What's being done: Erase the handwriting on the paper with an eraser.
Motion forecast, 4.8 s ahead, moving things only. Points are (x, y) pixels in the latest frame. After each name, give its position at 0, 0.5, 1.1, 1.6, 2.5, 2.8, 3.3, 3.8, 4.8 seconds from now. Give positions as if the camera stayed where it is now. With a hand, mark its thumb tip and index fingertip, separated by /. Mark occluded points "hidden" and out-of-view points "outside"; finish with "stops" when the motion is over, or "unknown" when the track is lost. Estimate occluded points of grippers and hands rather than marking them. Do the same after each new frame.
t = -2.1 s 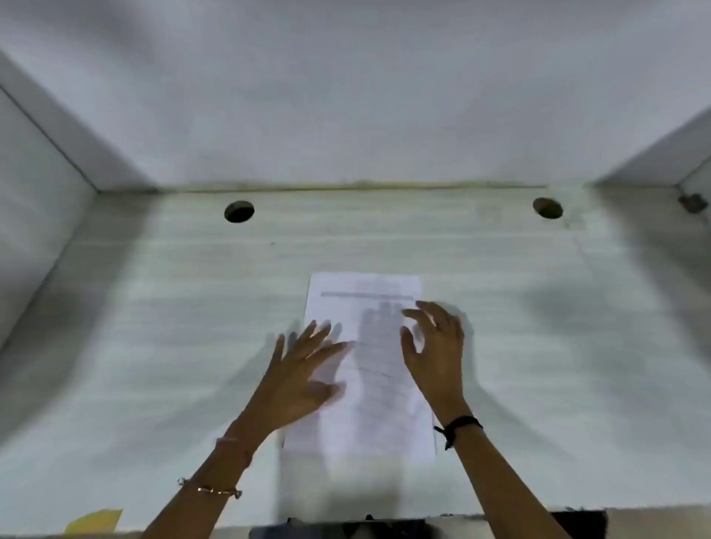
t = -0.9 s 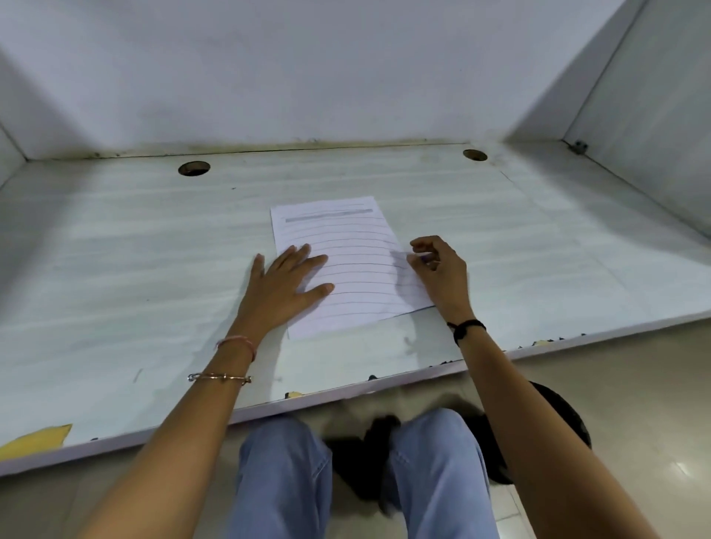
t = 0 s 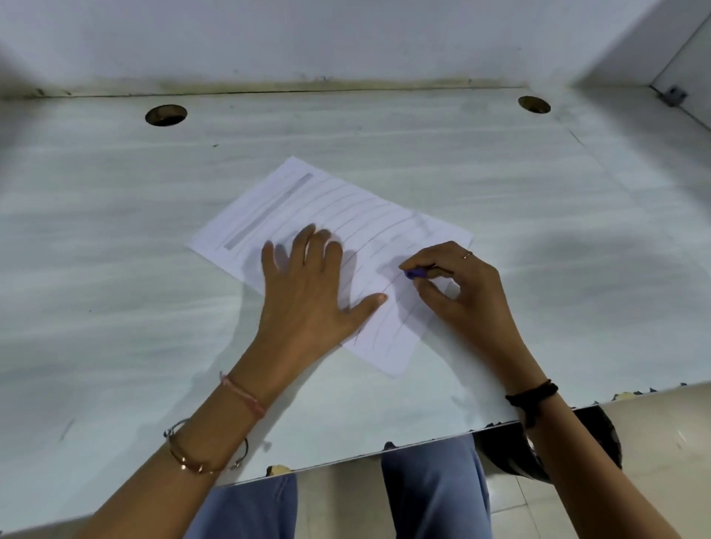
white paper sheet with pencil lines: (330, 250) (327, 248) (315, 250) stops
small purple eraser: (416, 272) (408, 311) (397, 329) (398, 322) (388, 339) (387, 339) (398, 303) (406, 301) (408, 294)
left hand: (379, 292)/(333, 261) (384, 283)/(403, 254) (391, 294)/(401, 253) (386, 295)/(408, 255) (383, 299)/(404, 266) stops
right hand: (426, 282)/(408, 267) (407, 318)/(404, 304) (395, 333)/(391, 327) (399, 333)/(395, 328) (390, 347)/(382, 342) (388, 348)/(378, 341) (404, 311)/(403, 304) (413, 308)/(409, 302) (414, 299)/(413, 294)

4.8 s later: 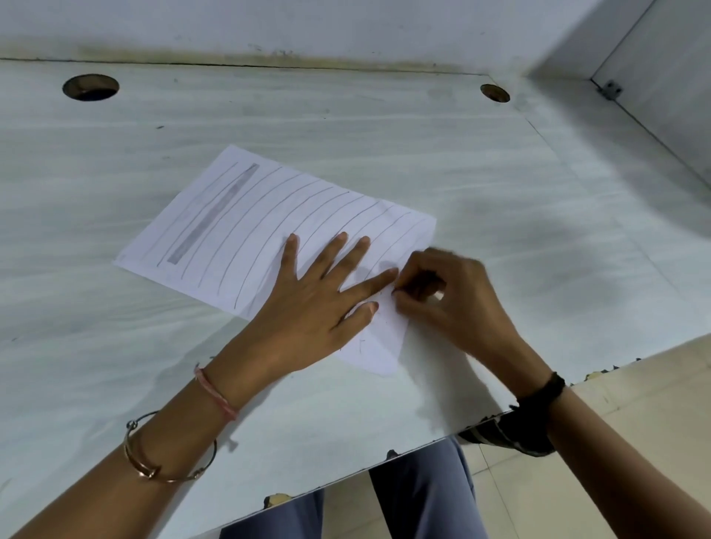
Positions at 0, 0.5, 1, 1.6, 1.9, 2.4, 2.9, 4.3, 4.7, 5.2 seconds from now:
white paper sheet with pencil lines: (289, 247) (289, 247) (274, 265) (262, 278) (261, 278) (261, 278) (260, 282) (251, 292) stops
small purple eraser: (397, 292) (410, 265) (414, 274) (414, 280) (420, 272) (417, 283) (408, 273) (346, 352) (350, 341) (368, 307)
left hand: (372, 302)/(392, 261) (371, 303)/(393, 259) (378, 307)/(387, 282) (397, 346)/(394, 257) (397, 344)/(394, 256) (398, 344)/(394, 256) (368, 301)/(382, 258) (333, 334)/(343, 280) (333, 333)/(343, 280) (327, 327)/(343, 281)
right hand: (402, 298)/(402, 293) (416, 271)/(418, 267) (421, 279)/(419, 277) (417, 289)/(416, 286) (425, 279)/(426, 276) (423, 290)/(422, 287) (412, 278)/(416, 277) (345, 357)/(342, 355) (349, 349)/(346, 346) (373, 313)/(371, 308)

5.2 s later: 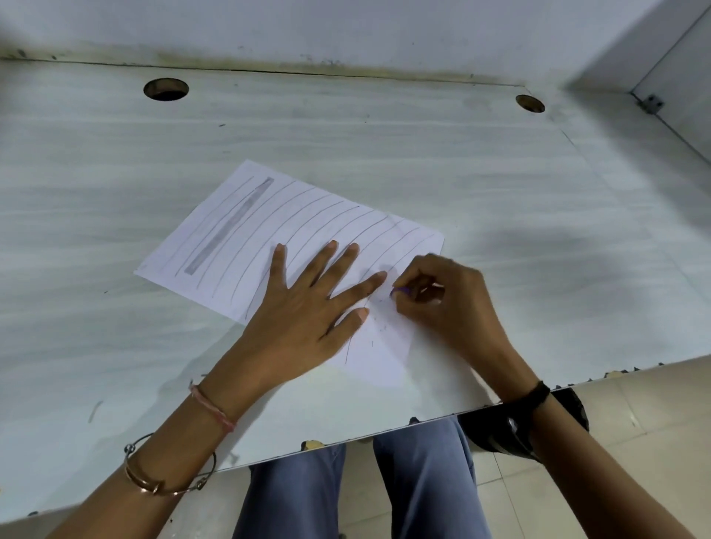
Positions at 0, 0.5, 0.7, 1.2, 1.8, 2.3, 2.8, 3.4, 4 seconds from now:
small purple eraser: (399, 291) (387, 306) (395, 291) (417, 264) (433, 252) (424, 265) (422, 271) (447, 249) (414, 283)
left hand: (361, 306)/(377, 268) (363, 308)/(378, 270) (363, 308)/(380, 267) (364, 307)/(380, 267) (370, 306)/(382, 267) (412, 307)/(410, 243) (414, 308)/(410, 240) (412, 309)/(409, 241) (394, 279)/(409, 239)
right hand: (403, 297)/(402, 291) (389, 315)/(387, 309) (399, 299)/(395, 294) (419, 271)/(417, 267) (433, 258)/(432, 256) (423, 273)/(423, 268) (427, 276)/(431, 274) (447, 254)/(454, 253) (419, 288)/(427, 288)

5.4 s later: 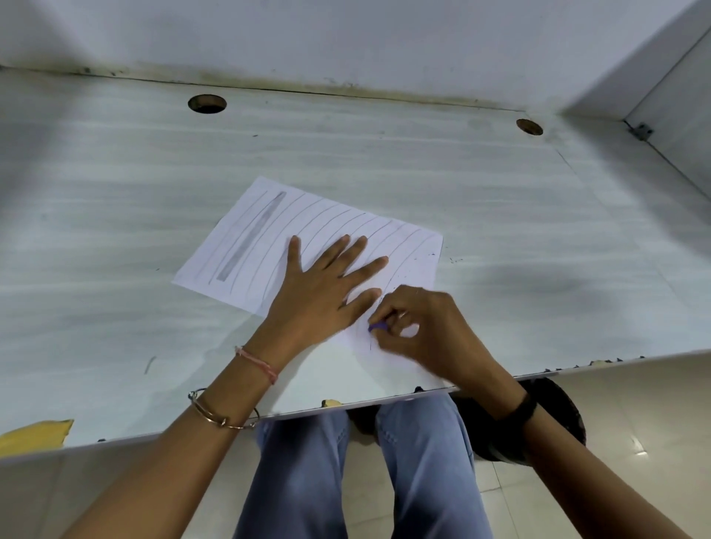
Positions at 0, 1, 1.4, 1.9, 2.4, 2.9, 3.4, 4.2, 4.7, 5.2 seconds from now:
small purple eraser: (378, 326) (370, 348) (376, 343) (377, 330) (399, 272) (388, 291) (400, 271) (409, 266) (394, 288) (389, 319)
right hand: (381, 332)/(376, 325) (374, 360)/(365, 354) (380, 355)/(371, 348) (382, 338)/(376, 330) (400, 280)/(397, 275) (394, 297)/(388, 296) (404, 278)/(398, 276) (410, 274)/(407, 271) (393, 300)/(390, 297) (393, 328)/(390, 324)

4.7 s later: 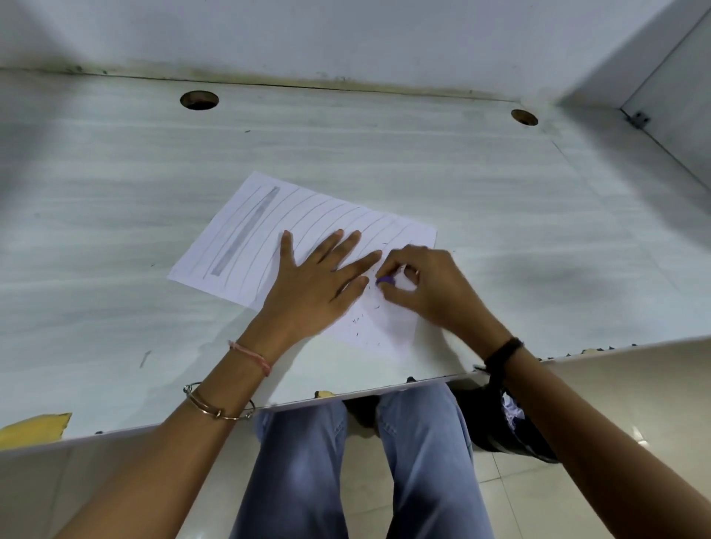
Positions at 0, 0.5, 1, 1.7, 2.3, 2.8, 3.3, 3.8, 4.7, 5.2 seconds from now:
small purple eraser: (386, 280) (381, 311) (392, 269) (415, 270) (426, 238) (398, 260) (400, 262) (402, 257) (425, 233) (439, 229)
left hand: (362, 273)/(377, 243) (363, 273)/(378, 243) (363, 275)/(379, 244) (383, 287)/(376, 260) (397, 291)/(389, 235) (399, 291)/(389, 234) (398, 291)/(389, 235) (398, 291)/(389, 233) (399, 290)/(390, 233) (392, 279)/(390, 234)
right hand: (385, 292)/(382, 288) (385, 319)/(382, 315) (394, 277)/(390, 274) (415, 277)/(413, 271) (425, 241)/(422, 239) (399, 267)/(395, 264) (398, 269)/(396, 266) (400, 257)/(401, 257) (421, 240)/(423, 239) (433, 231)/(435, 231)

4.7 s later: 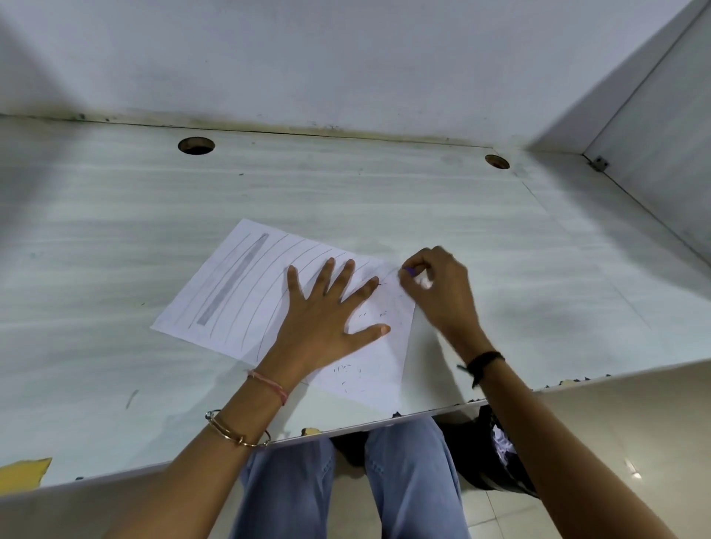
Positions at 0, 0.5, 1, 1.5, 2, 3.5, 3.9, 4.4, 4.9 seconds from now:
white paper sheet with pencil lines: (298, 306) (298, 306) (322, 296) (344, 291) stops
small purple eraser: (408, 270) (421, 266) (380, 309) (404, 302) (379, 350) (385, 337) (384, 346) (390, 344) (400, 317)
left hand: (384, 325)/(374, 270) (377, 314)/(375, 271) (342, 282)/(354, 280) (369, 311)/(372, 294) (370, 309)/(380, 276) (368, 309)/(380, 277) (377, 318)/(381, 277) (378, 320)/(380, 277) (361, 303)/(378, 283)
right hand: (404, 276)/(406, 275) (416, 267)/(417, 267) (379, 318)/(373, 311) (401, 309)/(400, 302) (377, 357)/(375, 349) (384, 349)/(381, 343) (385, 353)/(382, 348) (389, 353)/(385, 347) (400, 326)/(400, 318)

